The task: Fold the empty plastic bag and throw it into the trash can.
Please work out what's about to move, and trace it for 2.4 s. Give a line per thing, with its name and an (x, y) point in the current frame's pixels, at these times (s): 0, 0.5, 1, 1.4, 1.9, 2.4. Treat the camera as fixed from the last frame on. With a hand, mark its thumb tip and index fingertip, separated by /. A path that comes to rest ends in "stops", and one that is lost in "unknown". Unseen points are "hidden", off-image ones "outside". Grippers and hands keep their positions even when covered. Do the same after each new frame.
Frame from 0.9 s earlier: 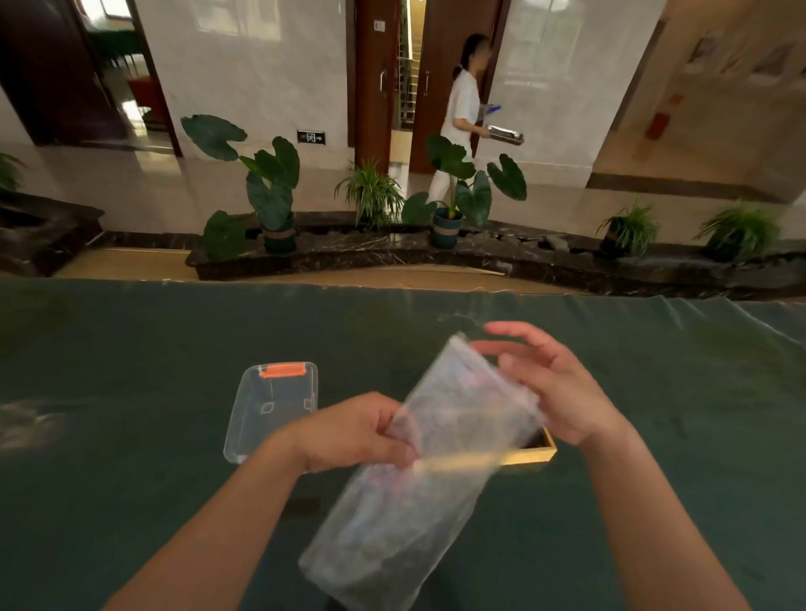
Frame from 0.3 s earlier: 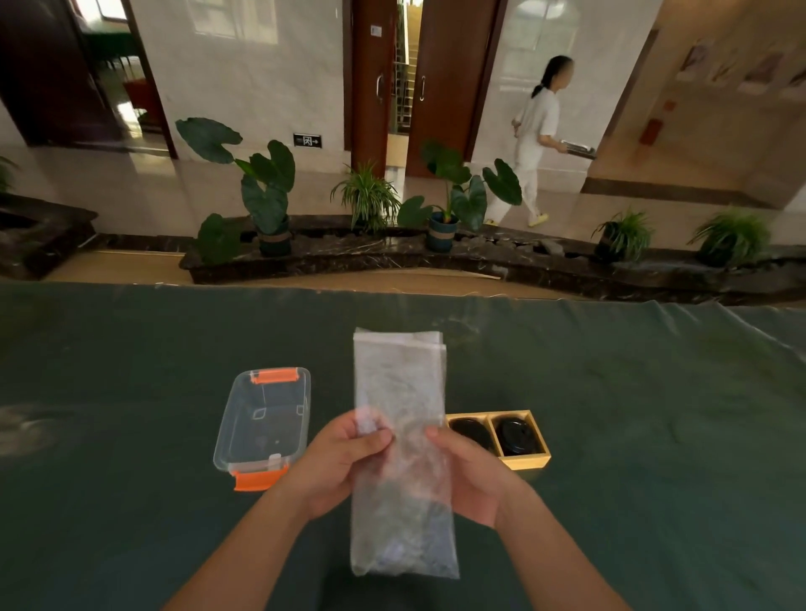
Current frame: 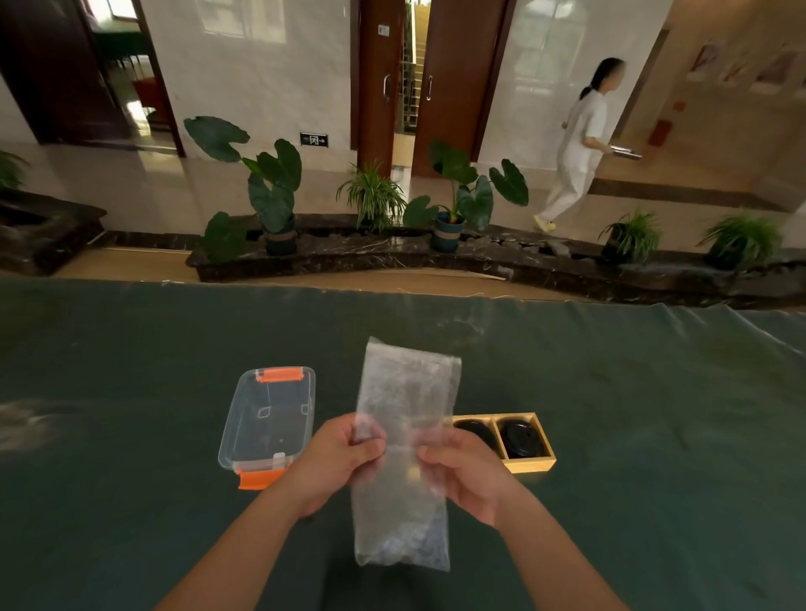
translucent plastic bag: (404, 454) (397, 481) (450, 460) outside outside outside
left hand: (384, 446)/(386, 443) (368, 434)/(375, 429) (435, 473)/(438, 448) outside outside outside
right hand: (415, 455)/(404, 440) (452, 428)/(431, 445) (472, 452)/(489, 405) outside outside outside

